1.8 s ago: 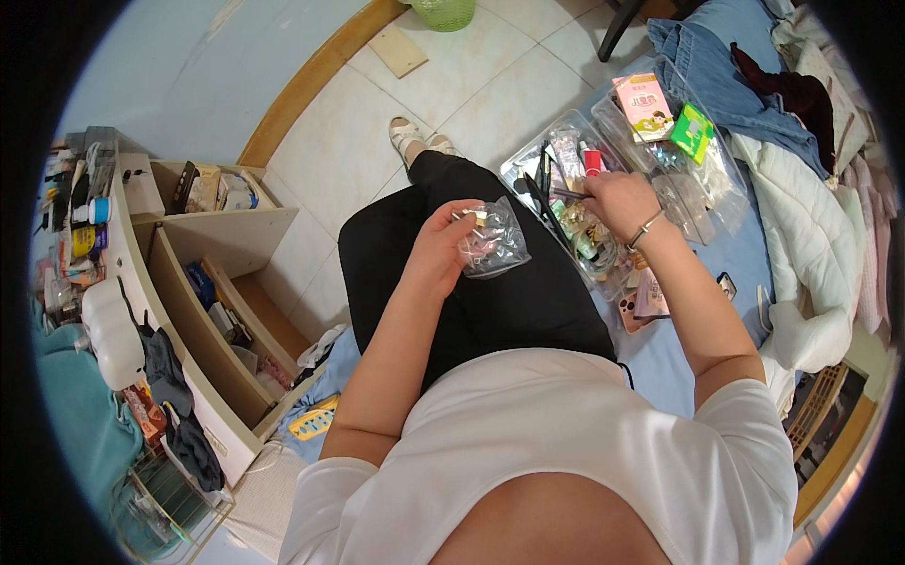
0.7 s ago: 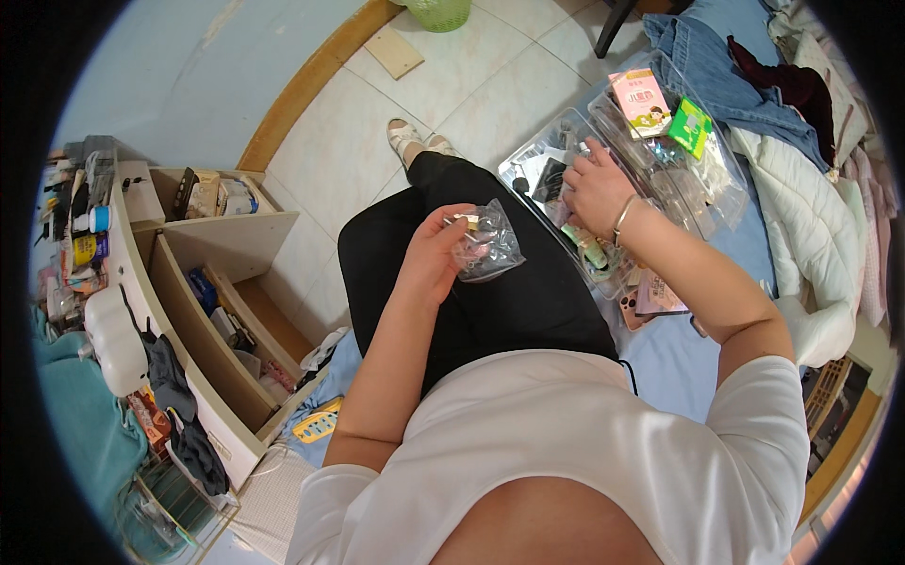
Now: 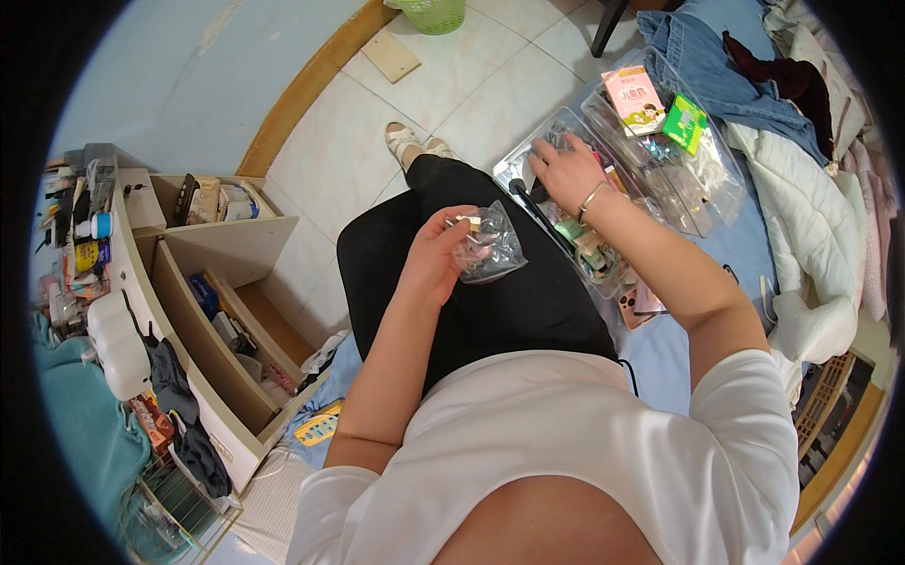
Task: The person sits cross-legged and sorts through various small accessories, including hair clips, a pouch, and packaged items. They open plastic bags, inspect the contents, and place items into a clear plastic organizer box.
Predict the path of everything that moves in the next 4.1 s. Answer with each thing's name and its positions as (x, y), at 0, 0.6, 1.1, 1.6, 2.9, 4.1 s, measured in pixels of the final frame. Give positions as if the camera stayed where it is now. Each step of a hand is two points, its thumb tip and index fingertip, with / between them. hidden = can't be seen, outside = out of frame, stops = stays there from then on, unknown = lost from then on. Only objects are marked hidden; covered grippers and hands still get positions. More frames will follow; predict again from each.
small clear plastic bag of accessories: (489, 243) (482, 241) (485, 240) (488, 243) (527, 208) (564, 211)
small white hair clip: hidden hidden hidden hidden (620, 178) (652, 213)
left hand: (463, 219)/(475, 211) (457, 218)/(468, 209) (459, 215)/(471, 208) (465, 216)/(476, 209) (515, 181)/(517, 170) (562, 201)/(582, 179)
right hand: (545, 171)/(541, 164) (583, 192)/(580, 187) (594, 195)/(586, 195) (535, 194)/(541, 175) (636, 180)/(621, 178) (656, 211)/(649, 212)

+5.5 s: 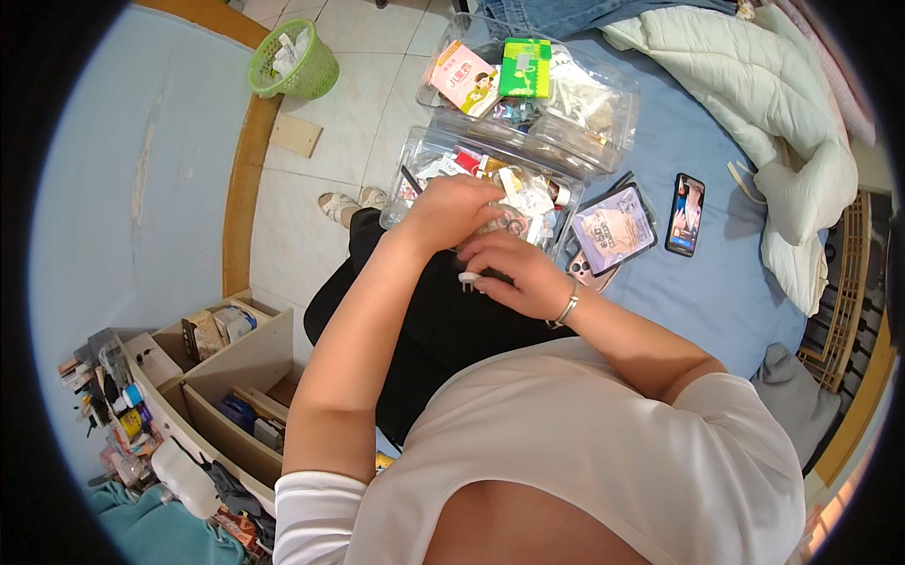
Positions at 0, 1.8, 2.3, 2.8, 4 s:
small white hair clip: (468, 280) (490, 206) (540, 202) (555, 193) hidden
clear packet of hair ties: (512, 223) (496, 255) (492, 260) (488, 259) (548, 193)
red tube with white cap: (468, 161) hidden hidden hidden (445, 208)
pink patterned tube: hidden hidden hidden (437, 184) (455, 190)
left hand: (489, 214)/(498, 196) (466, 229)/(480, 181) (455, 249)/(472, 205) (450, 249)/(465, 207) (450, 235)/(451, 205)
right hand: (478, 287)/(474, 272) (496, 217)/(493, 208) (544, 209)/(546, 202) (558, 206)/(564, 190) (555, 201)/(541, 183)

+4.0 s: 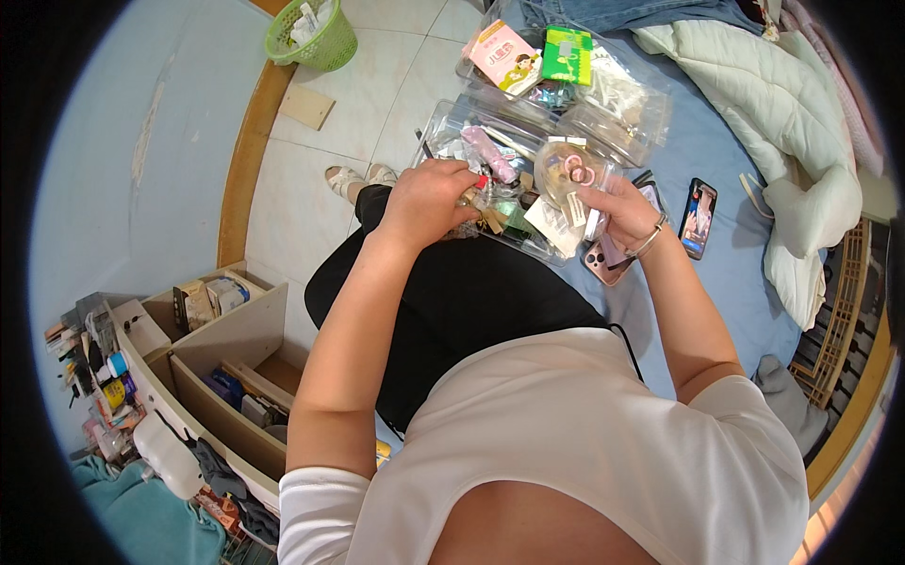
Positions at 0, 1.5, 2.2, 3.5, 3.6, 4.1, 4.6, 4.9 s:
gold tube with white cap: (570, 173) (570, 173) (510, 187) (454, 147) stops
clear packet of hair ties: (573, 181) (574, 175) (577, 171) (513, 156) (512, 155) (487, 134) stops
white and navy sachet: (553, 226) (487, 174) hidden hidden hidden hidden hidden hidden
light green tube: hidden hidden (507, 208) (507, 208) (507, 208) (531, 170) (531, 196) (531, 196)
red tube with white cap: (479, 181) (443, 177) (443, 177) hidden hidden hidden hidden hidden
left hand: (471, 214)/(475, 183) (473, 189)/(486, 188) (504, 224)/(499, 204) (444, 188)/(440, 168) stops
right hand: (581, 189)/(566, 170) (587, 179)/(561, 176) (589, 170)/(565, 165) (540, 227)/(528, 201) (538, 228)/(525, 203) (560, 175)/(545, 146) (574, 187)/(561, 161) (541, 226)/(533, 222)

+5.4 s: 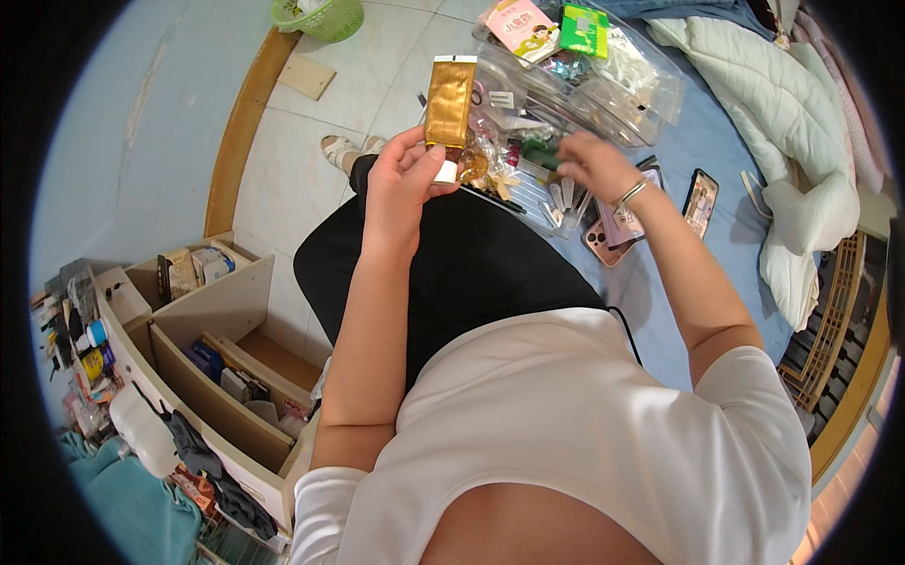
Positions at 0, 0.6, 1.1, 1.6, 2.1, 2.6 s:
light green tube: (540, 147) (542, 149) (547, 160) (541, 157) (522, 173) (511, 172)
dark green hair claw: (537, 155) (532, 156) (512, 183) (512, 183) (512, 183) hidden
right hand: (561, 172)/(561, 161) (566, 167)/(565, 157) (549, 230)/(531, 220) (577, 174)/(566, 148) (550, 194)/(537, 164) (539, 233)/(519, 208)

